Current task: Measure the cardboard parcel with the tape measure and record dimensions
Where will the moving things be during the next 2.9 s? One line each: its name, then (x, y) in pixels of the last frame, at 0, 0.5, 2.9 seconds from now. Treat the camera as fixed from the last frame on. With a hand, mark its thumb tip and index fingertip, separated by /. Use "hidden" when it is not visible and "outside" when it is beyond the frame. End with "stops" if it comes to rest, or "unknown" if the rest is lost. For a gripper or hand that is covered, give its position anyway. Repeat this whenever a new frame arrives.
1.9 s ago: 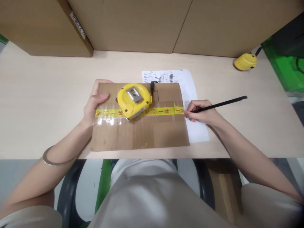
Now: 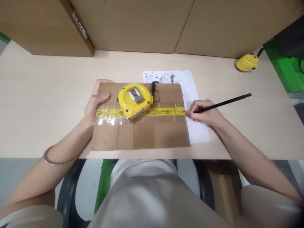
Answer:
small cardboard parcel with yellow tape: (141, 116) (141, 117) (141, 125)
yellow tape measure with metal clip: (135, 101) (135, 101) (176, 128)
black pen: (221, 104) (194, 93) hidden
left hand: (108, 94)/(111, 87) (109, 94)/(111, 87) (118, 156)/(127, 135)
right hand: (180, 115)/(194, 116) (183, 105)/(198, 114) (172, 138)/(146, 130)

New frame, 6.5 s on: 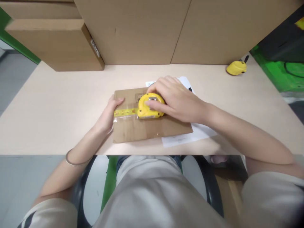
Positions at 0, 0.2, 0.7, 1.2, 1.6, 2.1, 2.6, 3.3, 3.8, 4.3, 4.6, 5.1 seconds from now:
small cardboard parcel with yellow tape: hidden (151, 113) (149, 106) (148, 109) stops
black pen: (191, 91) (191, 91) (189, 97) (215, 104) (212, 102) (213, 101) (214, 101) (215, 100) (216, 99) (211, 97) (192, 95) hidden
right hand: (146, 102)/(150, 94) (174, 78)/(182, 78) (183, 113)/(193, 116) (179, 113)/(193, 112) (180, 113)/(193, 115) (181, 113)/(194, 115) (181, 114)/(195, 115) (185, 112)/(196, 114) (186, 112)/(197, 113) (183, 114)/(197, 113) (182, 103)/(195, 113) (179, 82)/(179, 84)

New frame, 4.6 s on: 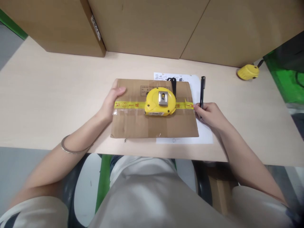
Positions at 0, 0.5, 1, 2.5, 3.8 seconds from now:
small cardboard parcel with yellow tape: (154, 108) (154, 109) (154, 111) (154, 121) (156, 109)
yellow tape measure with metal clip: (161, 101) (161, 101) (156, 99) (133, 99) (175, 97)
left hand: (126, 88)/(124, 88) (128, 89)/(125, 88) (113, 86)/(129, 92) (114, 99)/(125, 88) (168, 167)/(163, 139)
right hand: (189, 105)/(201, 117) (193, 82)/(190, 84) (153, 114)/(153, 86) (134, 109)/(102, 88) (177, 101)/(163, 98)

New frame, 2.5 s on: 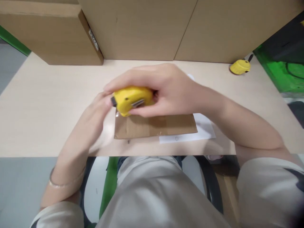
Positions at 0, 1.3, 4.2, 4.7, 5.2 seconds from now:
small cardboard parcel with yellow tape: (154, 119) (155, 108) (158, 116) (151, 110) (147, 105)
yellow tape measure with metal clip: (133, 99) (172, 96) (157, 103) (152, 92) (152, 92)
printed white paper sheet: (202, 127) (202, 127) (202, 127) (202, 127) (199, 112)
left hand: (115, 101)/(124, 91) (171, 162)/(164, 136) (129, 94)/(133, 95) (123, 89)/(129, 90) (123, 82)/(127, 83)
right hand: (135, 108)/(105, 91) (174, 98)/(160, 97) (148, 97)/(150, 94) (182, 106)/(190, 110) (188, 91)/(189, 99)

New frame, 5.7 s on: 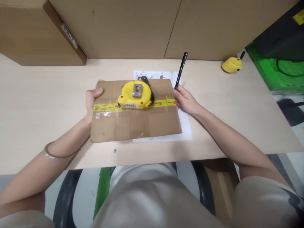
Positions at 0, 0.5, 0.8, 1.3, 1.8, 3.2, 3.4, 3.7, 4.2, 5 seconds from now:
small cardboard parcel with yellow tape: (135, 110) (135, 112) (135, 111) (136, 111) (136, 111) (137, 111) (137, 110) (137, 111) (140, 114) (140, 121)
yellow tape measure with metal clip: (135, 95) (135, 95) (135, 95) (135, 95) (135, 95) (135, 95) (135, 95) (135, 95) (135, 95) (129, 105)
black pen: (181, 72) (200, 91) (198, 92) (199, 92) (198, 91) (199, 90) (199, 90) (200, 90) (166, 85) (166, 85)
left hand: (105, 87)/(109, 90) (105, 87)/(109, 88) (104, 87)/(111, 89) (104, 85)/(116, 87) (103, 85)/(120, 90) (104, 87)/(117, 86) (104, 88)/(119, 87) (104, 88)/(119, 86) (106, 91)/(111, 94) (80, 90)/(109, 103)
right hand: (171, 91)/(173, 95) (169, 106)/(179, 105) (168, 106)/(178, 106) (168, 106)/(178, 106) (168, 106)/(179, 105) (169, 106)/(180, 105) (168, 107)/(180, 105) (168, 107)/(180, 105) (168, 103)/(184, 107) (126, 129)/(119, 84)

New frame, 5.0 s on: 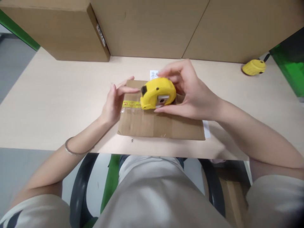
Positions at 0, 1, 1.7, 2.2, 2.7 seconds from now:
yellow tape measure with metal clip: (158, 94) (238, 93) (133, 96) (199, 129) (188, 84)
left hand: (113, 78)/(134, 93) (130, 97)/(135, 92) (118, 87)/(129, 88) (157, 152)/(166, 134) (169, 156)/(181, 138)
right hand: (156, 113)/(152, 74) (218, 110)/(233, 79) (132, 103)/(117, 87) (202, 132)/(190, 133) (188, 91)/(172, 80)

